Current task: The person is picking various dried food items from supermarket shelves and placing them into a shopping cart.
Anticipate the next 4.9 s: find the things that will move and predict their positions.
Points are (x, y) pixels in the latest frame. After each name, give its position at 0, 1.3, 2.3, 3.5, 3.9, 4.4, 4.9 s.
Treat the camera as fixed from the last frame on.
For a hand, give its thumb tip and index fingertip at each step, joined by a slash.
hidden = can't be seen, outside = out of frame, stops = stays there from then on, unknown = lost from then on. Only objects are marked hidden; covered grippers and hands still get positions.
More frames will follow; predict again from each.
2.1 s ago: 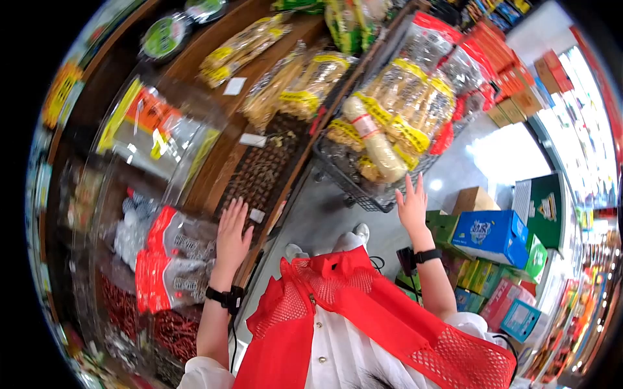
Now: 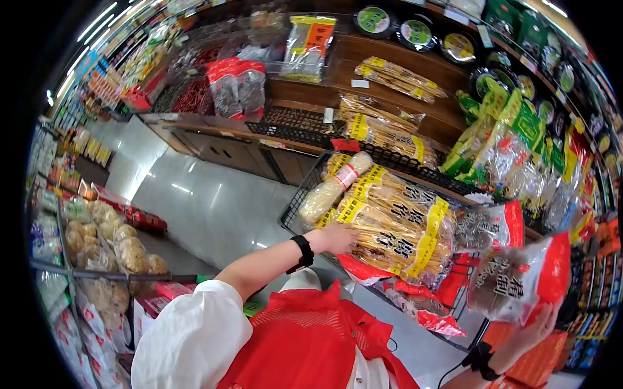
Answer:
red-topped clear bag of starch noodle sheets: (516, 282) (144, 145) (198, 67) (223, 58) (228, 62) (242, 55) (223, 42)
left hand: (345, 248)/(356, 238) (163, 178)/(173, 172) (192, 88)/(199, 82) (220, 71)/(225, 69) (206, 62)/(215, 56) (229, 42)/(231, 42) (212, 23)/(214, 22)
right hand: (536, 306)/(552, 298) (185, 90)/(193, 85) (217, 84)/(223, 80) (249, 39)/(251, 41) (228, 39)/(230, 39) (246, 33)/(248, 32) (237, 77)/(244, 70)

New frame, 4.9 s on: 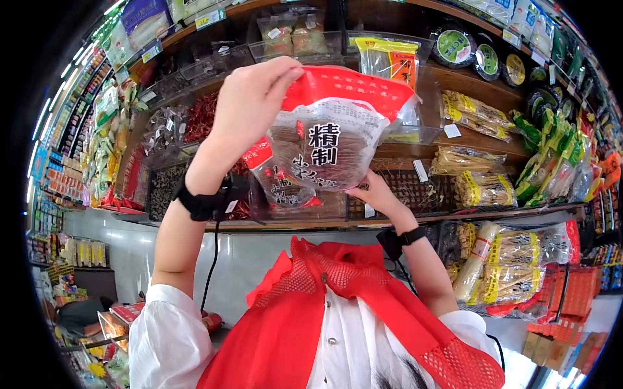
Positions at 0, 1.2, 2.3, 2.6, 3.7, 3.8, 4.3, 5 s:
red-topped clear bag of starch noodle sheets: (329, 128) (288, 140) (288, 143) (289, 144) (295, 149) (295, 150) (299, 152) (322, 181)
left hand: (293, 70)/(290, 63) (245, 159)/(265, 165) (243, 180)/(255, 180) (257, 180)/(270, 180) (266, 188)/(271, 207) (258, 189)/(269, 204) (277, 157)/(272, 149) (301, 182)/(299, 178)
right hand: (347, 188)/(349, 169) (321, 152)/(311, 154) (324, 164)/(324, 173) (298, 169)/(294, 172) (340, 164)/(333, 168) (356, 167)/(350, 169) (304, 157)/(317, 145) (328, 188)/(338, 182)

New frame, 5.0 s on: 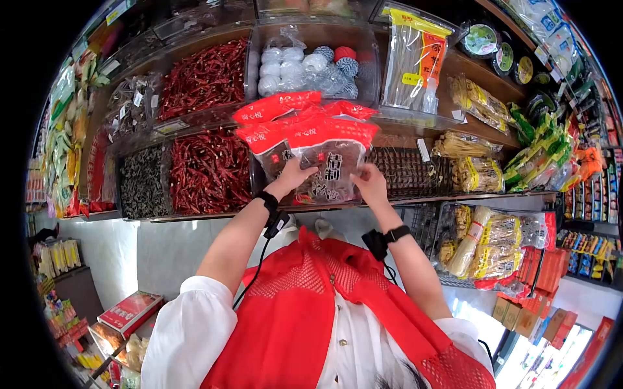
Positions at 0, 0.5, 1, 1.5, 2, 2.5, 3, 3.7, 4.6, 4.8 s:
red-topped clear bag of starch noodle sheets: (329, 159) (332, 162) (328, 158) (337, 144) (392, 147) stops
red-topped clear bags of starch noodle sheets: hidden hidden hidden hidden (525, 270) (525, 270) (525, 270) (513, 263) (526, 293) (510, 293)
left hand: (316, 167)/(310, 159) (299, 152)/(293, 148) (289, 153)/(287, 157) (314, 179)/(311, 182) (421, 211)/(419, 212) (495, 265)/(493, 263) (526, 257)/(530, 248) (523, 270)/(523, 264) (550, 301)/(555, 281) (544, 312)/(555, 291)
right hand: (351, 176)/(360, 167) (328, 173)/(336, 159) (313, 191)/(313, 181) (321, 181)/(321, 177) (467, 264)/(467, 261) (478, 312)/(476, 310) (498, 308)/(495, 308) (549, 281)/(542, 284) (567, 318)/(568, 305) (562, 319)/(564, 302)

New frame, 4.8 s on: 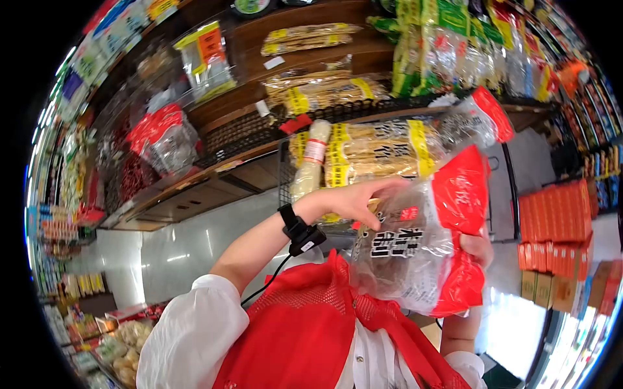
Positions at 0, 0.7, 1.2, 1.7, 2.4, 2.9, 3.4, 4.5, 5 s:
red-topped clear bags of starch noodle sheets: (421, 238) (242, 186) (180, 215) (165, 180) (172, 174) (165, 173) (147, 145) (170, 165) (168, 163)
left hand: (381, 228)/(408, 174) (177, 221)/(185, 210) (149, 245)/(147, 238) (137, 196)/(138, 192) (135, 164)/(142, 168) (130, 173)/(135, 169) (119, 164)/(122, 157) (140, 166)/(131, 158) (146, 138)/(146, 134)
right hand: (463, 237)/(453, 190) (181, 174)/(176, 170) (139, 188)/(140, 176) (135, 133)/(135, 138) (143, 143)/(148, 149) (136, 158)/(143, 150) (120, 156)/(126, 144) (173, 181)/(178, 172) (173, 171)/(178, 167)

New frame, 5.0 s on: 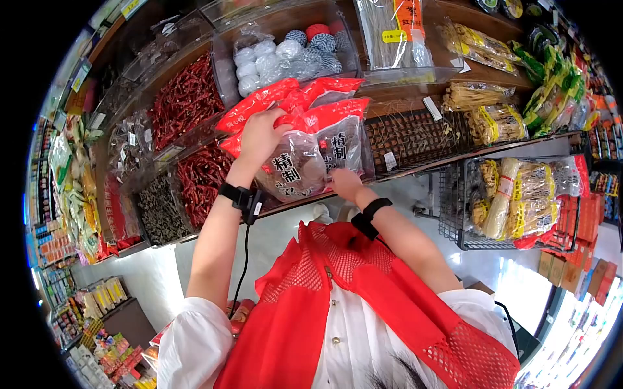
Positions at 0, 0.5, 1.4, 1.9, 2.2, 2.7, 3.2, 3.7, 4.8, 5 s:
red-topped clear bags of starch noodle sheets: (287, 161) (288, 162) (281, 157) (278, 156) (301, 145) stops
yellow and orange noodle packet: (392, 27) (392, 27) (392, 27) (392, 27) (392, 27) (392, 27) (392, 27) (403, 7) (530, 105) (479, 110)
black wire shopping cart: (514, 202) (514, 202) (514, 202) (514, 202) (514, 202) (519, 194) (517, 197) (522, 196) (539, 192) (536, 184)
left hand: (290, 124)/(283, 113) (284, 115)/(283, 111) (291, 195)/(307, 168) (288, 196)/(296, 171) (304, 183)/(306, 157) (422, 166)/(427, 144) (444, 66)/(429, 41) (393, 4)/(379, 9) (516, 88)/(511, 86) (473, 97)/(465, 95)
right hand: (327, 184)/(330, 175) (334, 171)/(335, 172) (322, 178)/(331, 173) (353, 166)/(355, 167) (437, 174)/(437, 177) (478, 229)/(484, 220) (473, 230)/(475, 231) (484, 218)/(484, 221) (496, 216)/(500, 213) (493, 218)/(504, 211)

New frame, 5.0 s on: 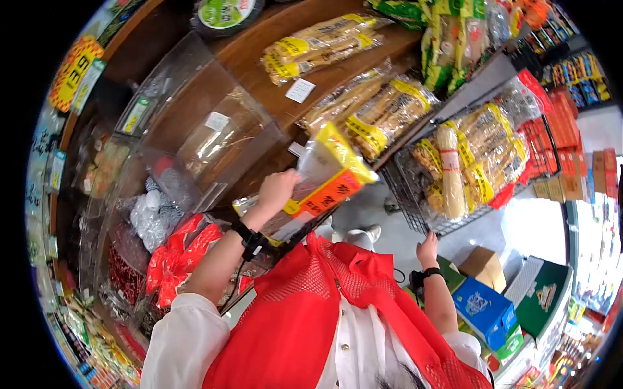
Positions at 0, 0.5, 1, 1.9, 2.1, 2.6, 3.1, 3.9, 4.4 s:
yellow and orange noodle packet: (310, 187) (312, 182) (359, 213) stops
black wire shopping cart: (469, 160) (480, 155) (480, 155) (488, 158) (487, 169) (489, 193) (472, 222) (441, 247) (471, 253)
red-topped clear bag of starch noodle sheets: (502, 196) (502, 196) (502, 196) (502, 196) (502, 196) (502, 196) (502, 196) (502, 196) (463, 275)
left hand: (298, 174)/(291, 177) (294, 175)/(282, 156) (386, 183)/(380, 162) (428, 225)/(428, 222) (437, 238)/(437, 235) (436, 280)/(436, 275) (409, 308)/(409, 302) (370, 325)/(370, 318) (471, 295)/(470, 288)
right hand: (419, 243)/(431, 227) (435, 245)/(444, 234) (454, 290)/(454, 289) (562, 175)/(568, 166) (558, 166)/(564, 160) (558, 172)/(559, 172) (550, 194)/(550, 191) (534, 209)/(537, 206) (509, 244)/(503, 236)

